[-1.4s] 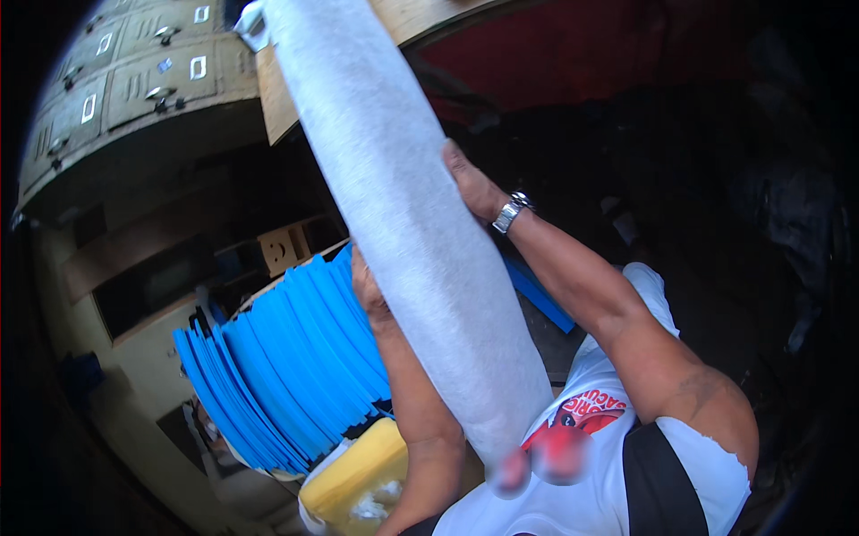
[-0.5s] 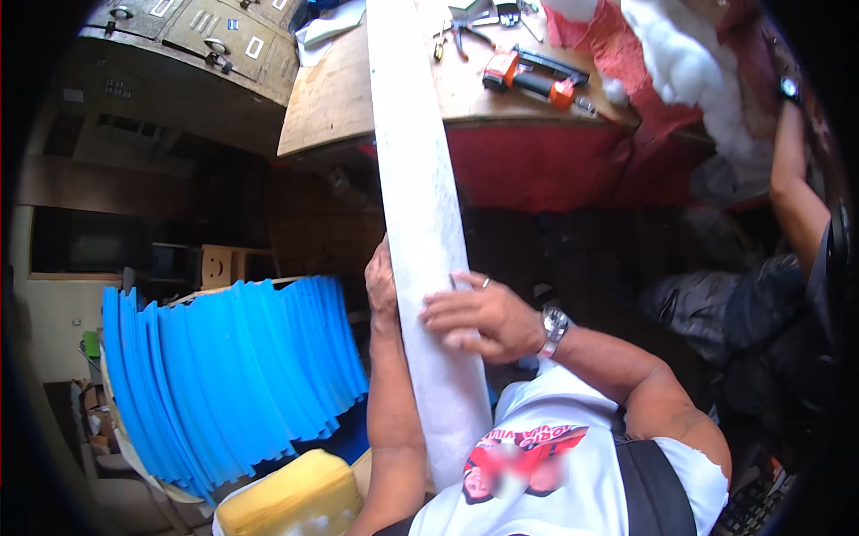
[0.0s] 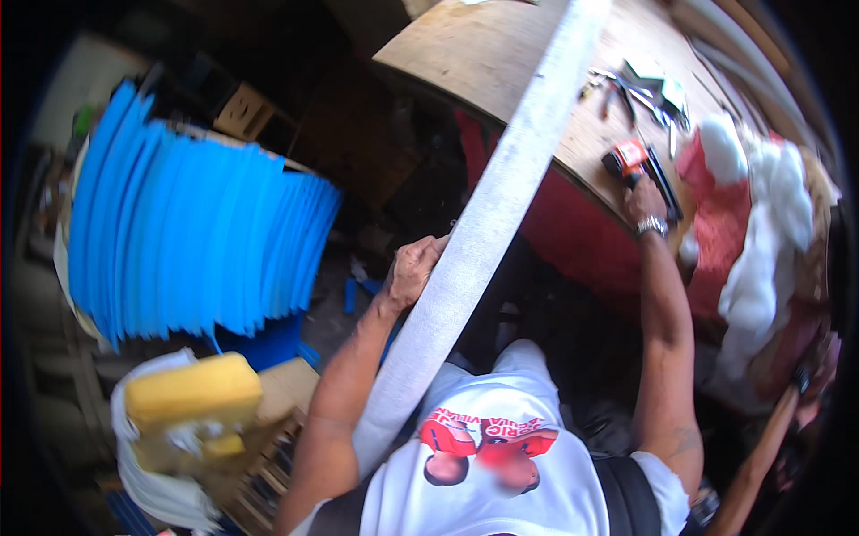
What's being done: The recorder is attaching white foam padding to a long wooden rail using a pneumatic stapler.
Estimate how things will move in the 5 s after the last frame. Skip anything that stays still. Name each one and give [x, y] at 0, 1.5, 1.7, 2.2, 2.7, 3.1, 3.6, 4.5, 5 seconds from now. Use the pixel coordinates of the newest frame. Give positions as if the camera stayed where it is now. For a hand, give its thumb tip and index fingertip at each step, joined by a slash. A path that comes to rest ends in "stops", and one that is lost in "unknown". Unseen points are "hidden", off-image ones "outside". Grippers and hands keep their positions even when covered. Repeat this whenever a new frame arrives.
long wooden rail wrapped in white padding: [479, 241] [465, 304] [459, 308] [465, 306] [441, 302] [446, 254] [457, 249] [436, 327] [445, 305]
orange and black pneumatic stapler: [640, 174] [375, 202] [377, 203] [367, 220] [400, 128] [628, 207] [603, 136] [610, 238] [610, 238]
left hand: [442, 244]/[454, 250] [439, 228]/[448, 241] [434, 233]/[444, 243] [447, 245]/[449, 244] [414, 227]/[421, 236] [420, 230]/[430, 234] [432, 210]/[434, 223] [396, 297]/[410, 303] [428, 291]/[432, 300]
right hand: [625, 190]/[641, 181] [370, 218]/[349, 179] [372, 213]/[349, 178] [362, 232]/[343, 194] [374, 184]/[376, 136] [619, 211]/[622, 196] [603, 147]/[604, 116] [487, 378]/[484, 347] [503, 256]/[478, 255]

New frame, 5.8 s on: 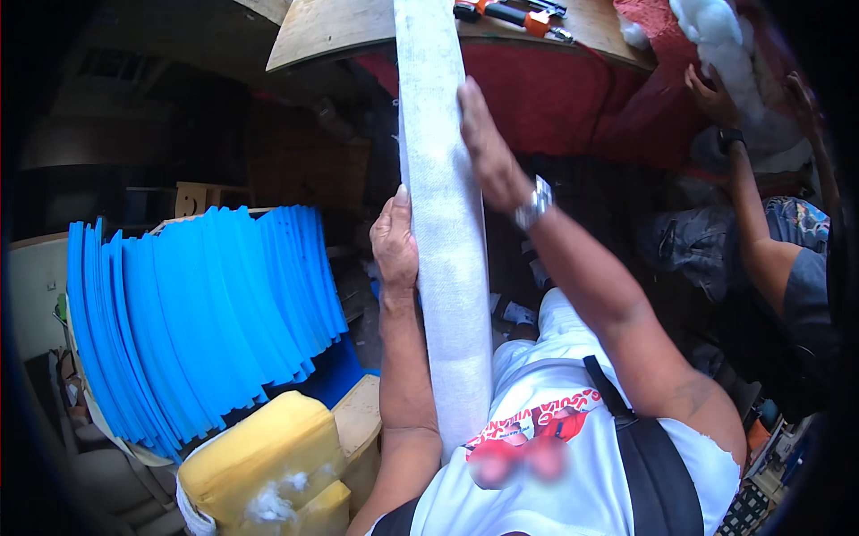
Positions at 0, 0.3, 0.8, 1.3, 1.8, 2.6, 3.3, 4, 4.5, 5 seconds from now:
long wooden rail wrapped in white padding: [447, 214] [436, 221] [444, 185] [445, 188] [445, 186] [445, 140] [462, 196] [477, 219] stops
orange and black pneumatic stapler: [507, 13] [507, 13] [507, 13] hidden hidden outside outside [307, 188] [314, 198] [323, 181]
left hand: [399, 196]/[426, 193] [389, 198]/[418, 193] [381, 159]/[416, 165] [400, 179]/[419, 157] [385, 178]/[395, 168] [410, 159]/[425, 165] [419, 156]/[431, 169] [420, 158]/[431, 173] [435, 150]/[435, 155] [422, 165]/[426, 171]
right hand: [456, 149]/[456, 93] [425, 195]/[431, 117] [409, 284]/[407, 204] [441, 128]/[448, 86] [436, 198]/[410, 154] [504, 20]/[507, 4] outside [350, 140]/[306, 120] [353, 163]/[307, 131] [356, 156]/[322, 124]

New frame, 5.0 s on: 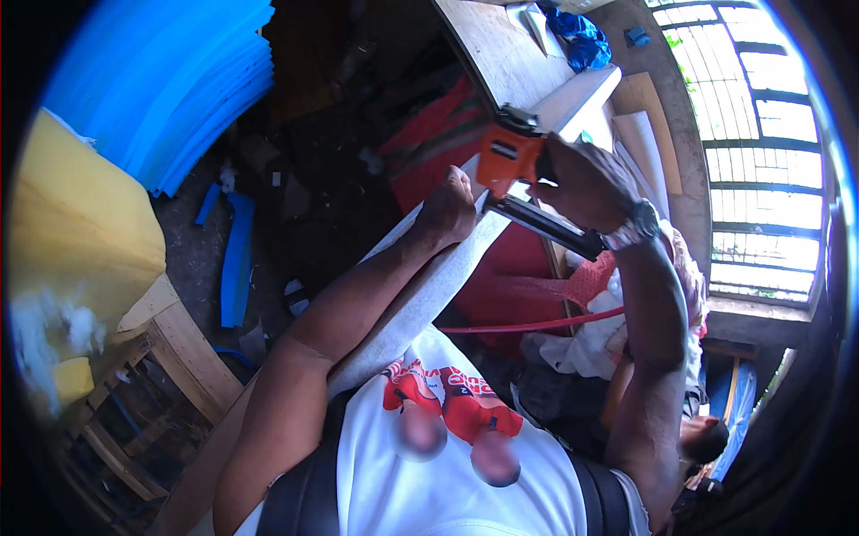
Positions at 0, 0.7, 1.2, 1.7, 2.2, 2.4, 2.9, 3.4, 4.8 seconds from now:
long wooden rail wrapped in white padding: [458, 255] [498, 196] [457, 218] [463, 252] [460, 237] [434, 233] [460, 239] [463, 245] [469, 212]
orange and black pneumatic stapler: [532, 174] [566, 206] stops
left hand: [470, 199]/[463, 203] [481, 188]/[466, 193] [459, 182]/[445, 191] [455, 199]/[419, 215] [452, 200]/[447, 221] [462, 211]/[455, 228] [456, 201]/[457, 222] [456, 205]/[457, 226] [450, 202]/[452, 196]
right hand: [541, 187]/[551, 159] [561, 224]/[570, 203] [511, 217]/[529, 197] [383, 362]/[389, 337] [450, 241]/[428, 234] [462, 220]/[439, 209] [476, 243]/[491, 235] [479, 240]/[513, 215] [495, 297]/[496, 280]

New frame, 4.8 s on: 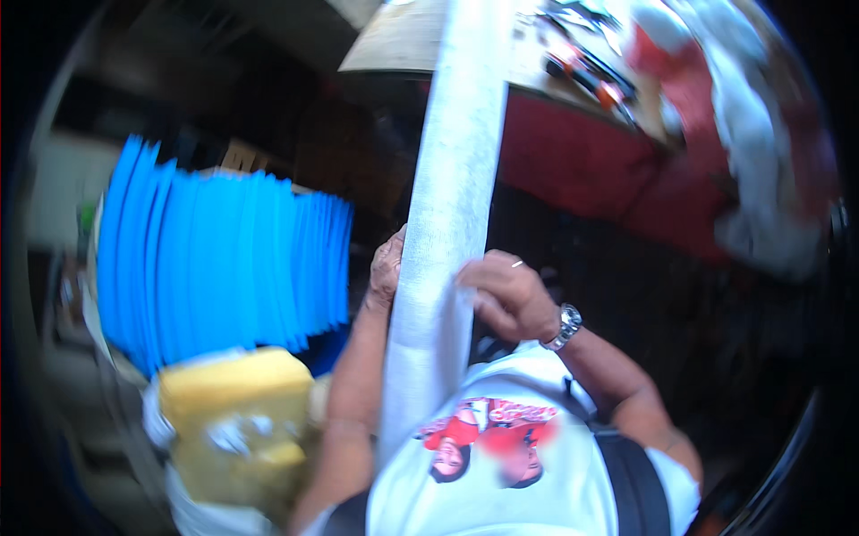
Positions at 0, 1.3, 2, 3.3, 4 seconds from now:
long wooden rail wrapped in white padding: [446, 221] [426, 244] [431, 316] [436, 314] [446, 208]
orange and black pneumatic stapler: [587, 74] [571, 42] [337, 240] [382, 230] [606, 95]
left hand: [406, 237]/[420, 222] [404, 240]/[417, 251] [390, 257]/[407, 262] [396, 248]/[396, 244] [411, 229]/[415, 237]
right hand: [478, 302]/[467, 286] [560, 57]/[573, 30] [330, 266]/[304, 234] [369, 263]/[354, 225] [621, 114]/[606, 80]

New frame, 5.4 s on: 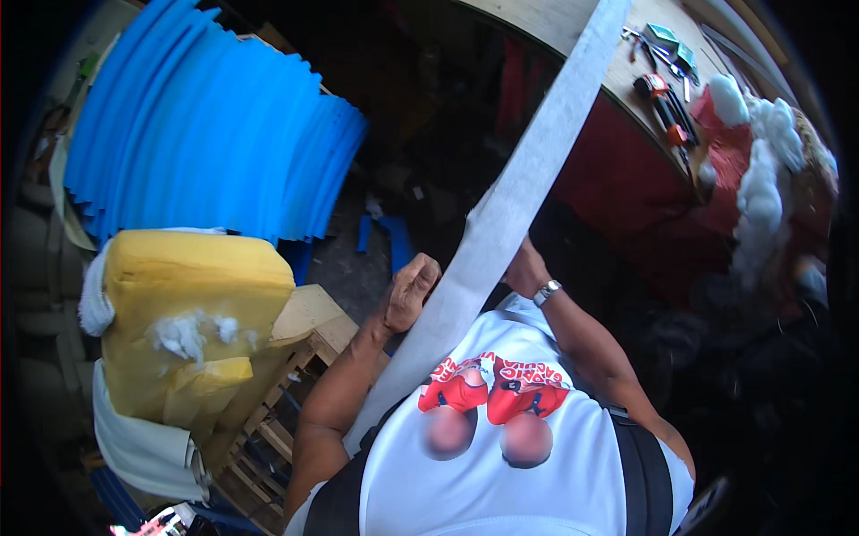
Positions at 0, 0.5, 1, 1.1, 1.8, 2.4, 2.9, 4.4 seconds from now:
long wooden rail wrapped in white padding: [491, 239] [476, 243] [471, 219] [456, 215] [507, 187] [508, 192] [525, 198] [472, 181]
left hand: [426, 261]/[436, 280] [408, 302]/[418, 277] [407, 256]/[390, 241] [393, 250]/[381, 240] [418, 244]/[454, 257] [435, 248]/[447, 209] [499, 296]/[479, 233] [466, 155]/[487, 173]
right hand: [527, 223]/[494, 238] [495, 266]/[471, 274] [507, 264]/[474, 272] [498, 254]/[461, 261] [476, 297]/[477, 280] [463, 248]/[475, 238] [549, 201]/[557, 180] [542, 109]/[543, 98]

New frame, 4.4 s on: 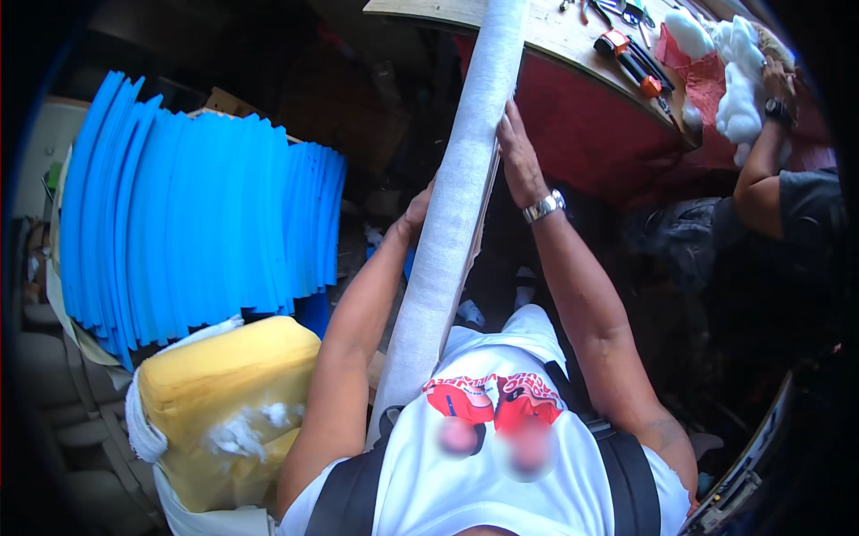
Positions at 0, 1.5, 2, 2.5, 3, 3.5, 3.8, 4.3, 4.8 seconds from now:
long wooden rail wrapped in white padding: [456, 208] [462, 197] [459, 199] [483, 204] [490, 191] [480, 156] [481, 162] [481, 177] [475, 192]
orange and black pneumatic stapler: [634, 64] [634, 64] [634, 64] [634, 64] [634, 64] [630, 65] [620, 58] [571, 171] [520, 192]
left hand: [443, 182]/[470, 191] [439, 140]/[457, 135] [444, 133]/[456, 119] [479, 163]/[468, 125] [486, 172]/[467, 125] [464, 175]/[431, 134] [470, 183]/[454, 129] [466, 181]/[458, 128] [460, 182]/[457, 130]
right hand: [504, 117]/[502, 99] [481, 91]/[507, 78] [492, 90]/[510, 81] [499, 101]/[509, 85] [530, 102]/[508, 88] [628, 76]/[634, 66] [621, 69]/[627, 64] [583, 197]/[577, 173] [537, 220]/[528, 192]

